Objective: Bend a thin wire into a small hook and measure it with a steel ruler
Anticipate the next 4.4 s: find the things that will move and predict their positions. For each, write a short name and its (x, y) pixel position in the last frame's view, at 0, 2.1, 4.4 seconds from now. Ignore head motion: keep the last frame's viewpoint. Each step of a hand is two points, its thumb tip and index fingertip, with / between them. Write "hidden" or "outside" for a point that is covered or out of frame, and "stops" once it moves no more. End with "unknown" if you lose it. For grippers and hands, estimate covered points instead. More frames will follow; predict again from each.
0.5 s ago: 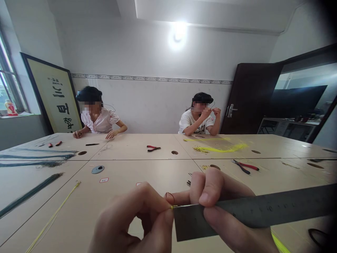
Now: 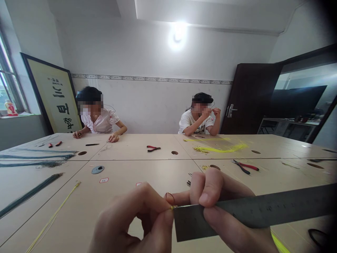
small wire hook with yellow binding: (171, 200) (171, 201) (154, 174)
steel ruler: (258, 212) (260, 212) (296, 183)
left hand: (153, 206)/(168, 235) (154, 206)/(169, 235) (152, 180)/(150, 196)
right hand: (204, 208)/(209, 209) (204, 205)/(209, 207) (190, 163)/(192, 167)

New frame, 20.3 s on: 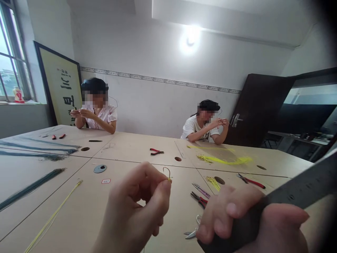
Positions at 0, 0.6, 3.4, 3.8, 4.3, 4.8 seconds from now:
small wire hook with yellow binding: (168, 174) (168, 176) hidden hidden hidden (176, 188)
steel ruler: (287, 197) (301, 227) hidden hidden hidden (284, 177)
right hand: (296, 210)/(236, 216) (289, 210)/(255, 221) unknown

